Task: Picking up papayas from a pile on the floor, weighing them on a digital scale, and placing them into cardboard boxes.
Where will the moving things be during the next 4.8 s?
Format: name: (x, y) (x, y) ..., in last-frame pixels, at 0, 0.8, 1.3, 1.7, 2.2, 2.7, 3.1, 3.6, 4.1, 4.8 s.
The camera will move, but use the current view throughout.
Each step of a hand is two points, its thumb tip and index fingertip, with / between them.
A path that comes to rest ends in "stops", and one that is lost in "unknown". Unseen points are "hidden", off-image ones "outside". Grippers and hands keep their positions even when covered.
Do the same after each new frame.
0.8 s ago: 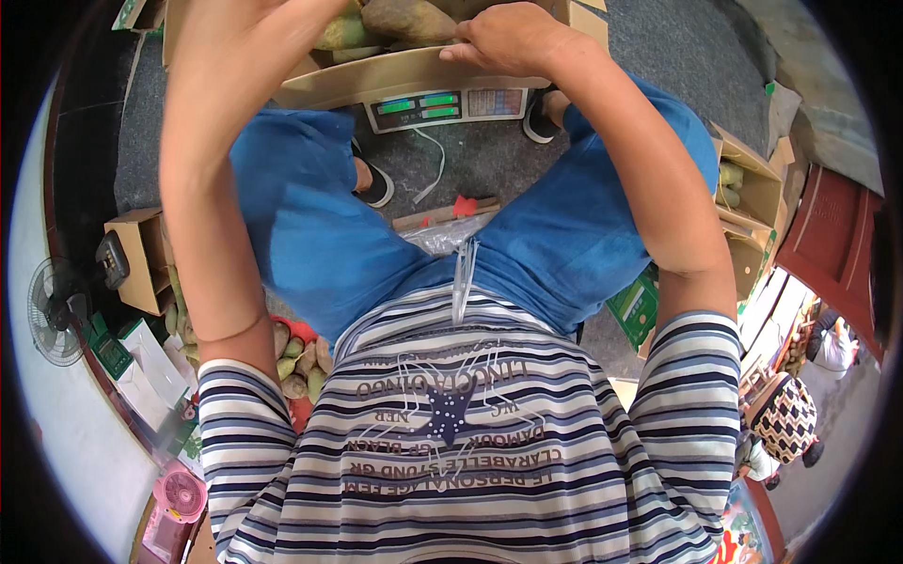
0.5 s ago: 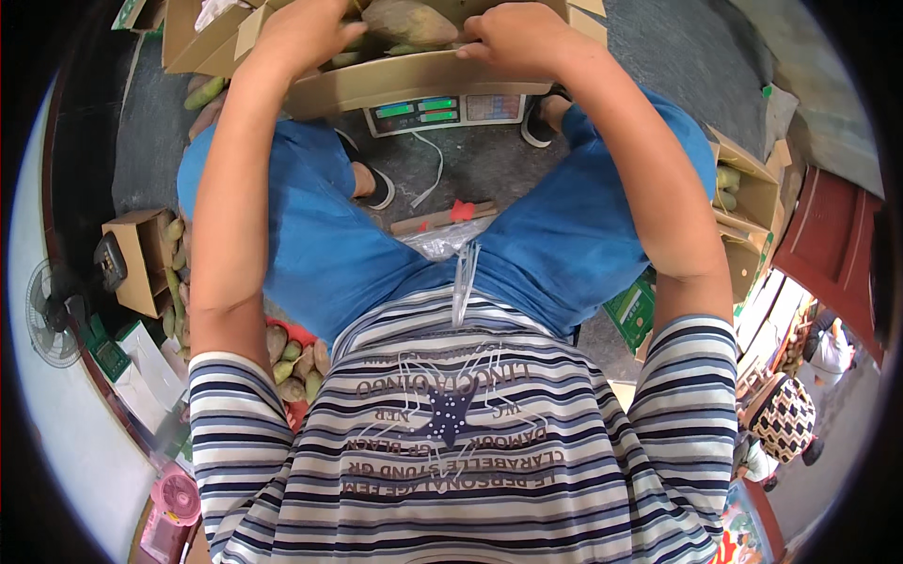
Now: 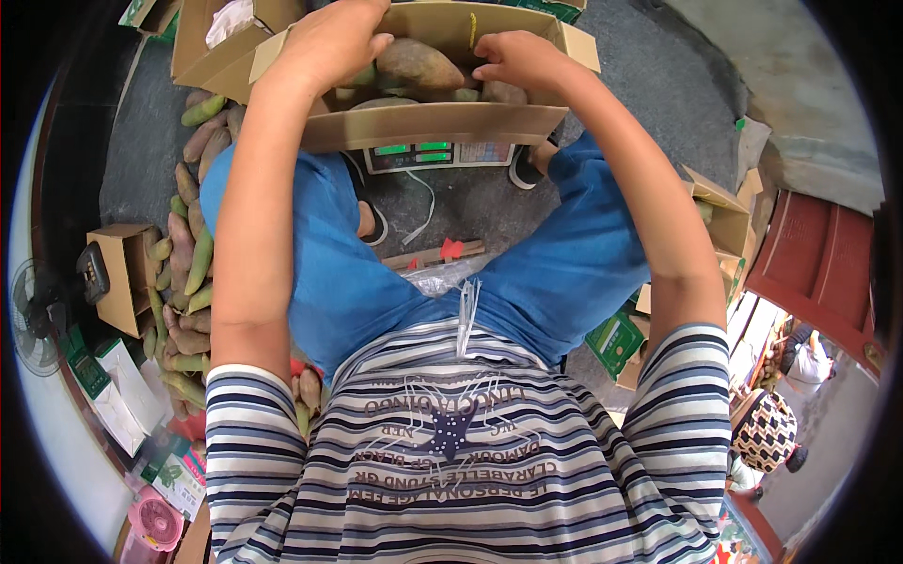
large brown papaya: (419, 65) (446, 63) (455, 66) stops
long green papaya: (353, 73) (365, 72) (373, 73) (382, 78) (392, 76) (395, 77) (394, 76) (396, 77) (396, 78) (393, 71)
left hand: (385, 38)/(383, 7) (386, 21)/(362, 11) (386, 39)/(363, 23) (395, 56)/(377, 32) (396, 59)/(382, 34) (403, 62)/(396, 30) (402, 63)/(387, 36) (403, 65)/(390, 38) (399, 67)/(387, 40) (393, 71)/(386, 42)
right hand: (475, 72)/(482, 52) (449, 57)/(466, 32) (549, 79)/(557, 64) (543, 78)/(548, 68) (565, 46)/(568, 50) (570, 42)/(571, 44) (571, 35)/(575, 38) (575, 36)/(579, 45) (574, 40)/(576, 41) (548, 37)/(544, 48)

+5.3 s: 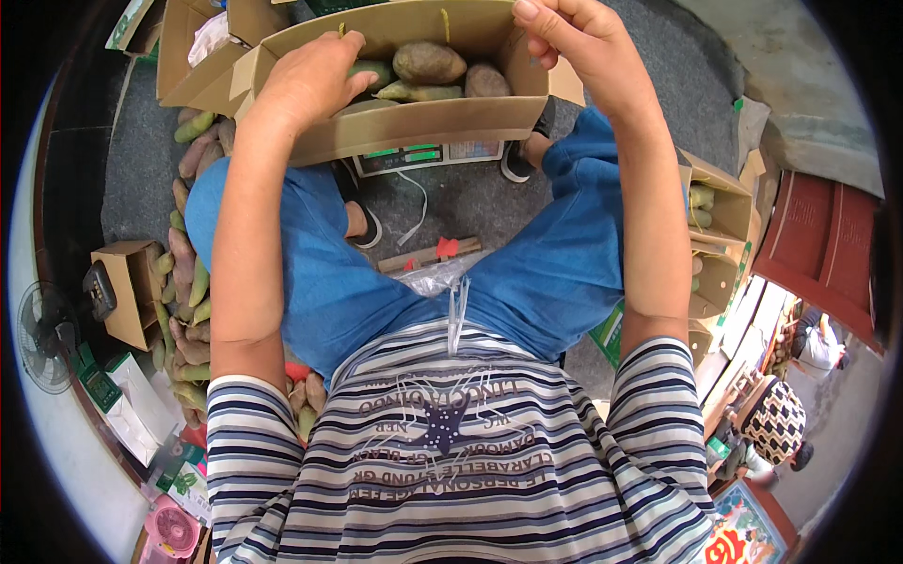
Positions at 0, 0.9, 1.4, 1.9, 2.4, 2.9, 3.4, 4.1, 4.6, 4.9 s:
long green papaya: (365, 75) (363, 76) (364, 76) (364, 77) (343, 80) stops
left hand: (363, 75)/(350, 50) (362, 72)/(355, 38) (367, 75)/(348, 52) (369, 75)/(347, 53) (317, 49)/(296, 31) (287, 47)/(267, 30) (299, 56)/(281, 31) (302, 55)/(284, 28) (306, 57)/(287, 30) (278, 47)/(259, 30)
right hand: (523, 4)/(533, 30) (565, 12)/(557, 19) (583, 1)/(570, 6) (576, 7)/(580, 20) (574, 5)/(569, 14) (578, 6)/(574, 15) (570, 7)/(565, 12) (570, 3)/(559, 2) (543, 38)/(551, 32) (545, 55)/(564, 45)

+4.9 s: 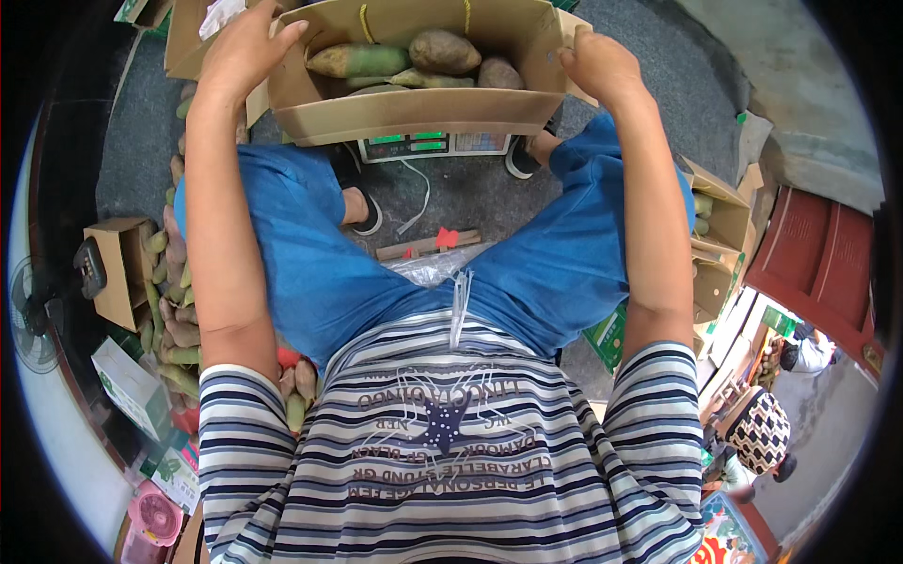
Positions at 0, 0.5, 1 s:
left hand: (298, 21)/(278, 4) (280, 53)/(269, 59) (287, 55)/(284, 55)
right hand: (562, 54)/(581, 46) (547, 59)/(564, 54) (547, 60)/(560, 54)

